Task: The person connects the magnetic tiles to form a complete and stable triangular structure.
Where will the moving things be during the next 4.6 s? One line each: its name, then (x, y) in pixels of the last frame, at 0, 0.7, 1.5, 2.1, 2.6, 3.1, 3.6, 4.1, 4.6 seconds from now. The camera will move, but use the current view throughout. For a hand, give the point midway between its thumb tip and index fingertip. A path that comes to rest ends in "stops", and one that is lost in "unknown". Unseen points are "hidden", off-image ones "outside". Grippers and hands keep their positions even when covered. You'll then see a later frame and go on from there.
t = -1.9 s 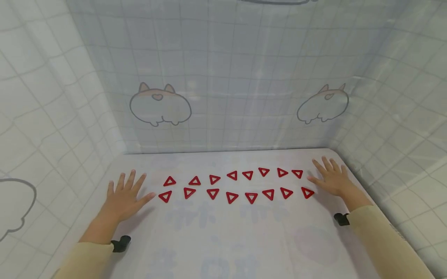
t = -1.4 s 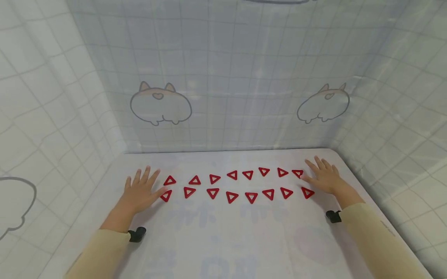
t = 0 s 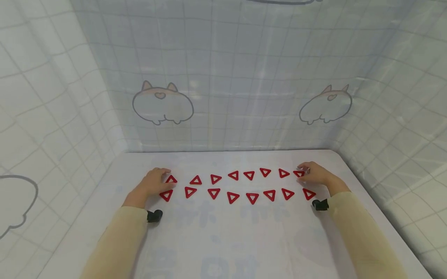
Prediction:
red and yellow triangular magnetic tile: (171, 181) (171, 181) (170, 183) (182, 191) (195, 200) (207, 209) (219, 216) (228, 218) (229, 219)
red and yellow triangular magnetic tile: (299, 174) (300, 175) (302, 176) (296, 181) (285, 190) (274, 199) (262, 208) (254, 216) (251, 219)
left hand: (165, 180) (164, 181) (165, 185) (176, 192) (190, 202) (203, 211) (215, 218) (225, 222) (226, 222)
right hand: (293, 175) (293, 177) (295, 178) (288, 184) (276, 194) (264, 204) (253, 214) (244, 221) (241, 222)

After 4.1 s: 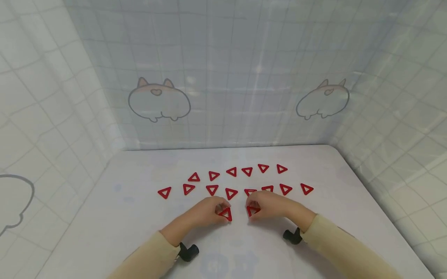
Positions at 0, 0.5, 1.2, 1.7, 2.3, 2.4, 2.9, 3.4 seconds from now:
red and yellow triangular magnetic tile: (252, 211) (249, 214) (246, 215) stops
left hand: (223, 217) (224, 218) (226, 220) (228, 219) (229, 219) (228, 218) (204, 190) (190, 177)

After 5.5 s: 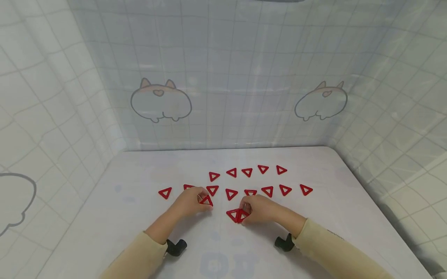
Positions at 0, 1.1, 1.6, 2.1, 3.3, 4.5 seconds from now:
red and yellow triangular magnetic tile: (207, 201) (218, 217) (224, 219) (225, 217) (228, 214) (231, 215)
left hand: (204, 204) (214, 221) (217, 223) (218, 223) (222, 218) (225, 215)

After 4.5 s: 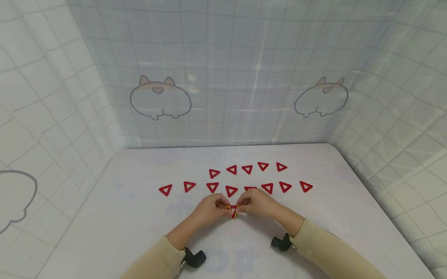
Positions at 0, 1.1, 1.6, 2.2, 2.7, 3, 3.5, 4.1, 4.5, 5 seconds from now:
red and yellow triangular magnetic tile: (281, 167) (281, 167) (281, 167) (281, 167) (281, 166) (281, 167) (279, 170) (269, 182) (263, 190) (252, 203)
right hand: (231, 212) (249, 183) (266, 167) (274, 166) (274, 168) (274, 169) (271, 172) (261, 185) (254, 194) (242, 208)

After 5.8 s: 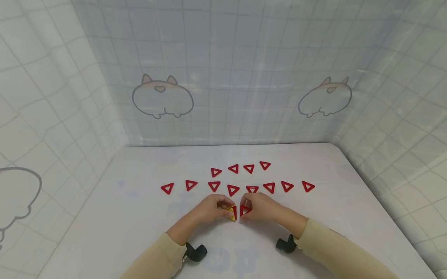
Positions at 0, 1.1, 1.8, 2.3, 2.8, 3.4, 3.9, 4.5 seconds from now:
red and yellow triangular magnetic tile: (234, 212) (233, 213) (233, 213) (232, 213) (234, 213) (226, 204) (201, 180) (183, 166)
red and yellow triangular magnetic tile: (233, 213) (232, 214) (233, 213) (232, 213) (234, 213) (226, 204) (201, 180) (183, 166)
red and yellow triangular magnetic tile: (232, 213) (232, 214) (231, 213) (232, 213) (232, 213) (225, 204) (201, 180) (183, 166)
red and yellow triangular magnetic tile: (245, 210) (242, 213) (235, 213) (235, 213) (236, 213) (228, 204) (203, 179) (184, 166)
left hand: (228, 213) (228, 213) (227, 213) (227, 213) (230, 213) (222, 203) (195, 177) (175, 163)
right hand: (235, 216) (234, 216) (231, 215) (230, 215) (239, 208) (252, 184) (259, 166) (260, 163)

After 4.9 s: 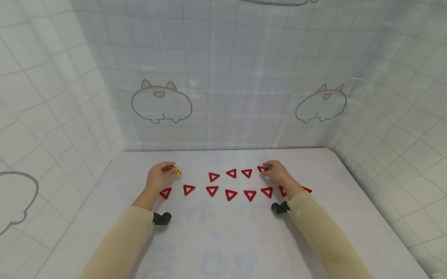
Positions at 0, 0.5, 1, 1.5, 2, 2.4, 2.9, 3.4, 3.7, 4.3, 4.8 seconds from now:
red triangular magnetic tile: (263, 169) (262, 170) (263, 170) (264, 171) (263, 176) (259, 184) (255, 194) (249, 204) (245, 209) (243, 213) (241, 215)
red triangular magnetic tile: (213, 177) (213, 177) (213, 177) (213, 177) (213, 177) (213, 177) (212, 177) (210, 177) (209, 180) (212, 195) (218, 213)
left hand: (167, 168) (164, 169) (163, 168) (182, 163) (202, 173) (207, 177) (208, 178) (207, 179) (206, 181) (209, 200) (215, 217)
right hand: (256, 170) (256, 171) (256, 172) (257, 173) (255, 178) (253, 187) (248, 198) (241, 209) (238, 215) (236, 220) (234, 221)

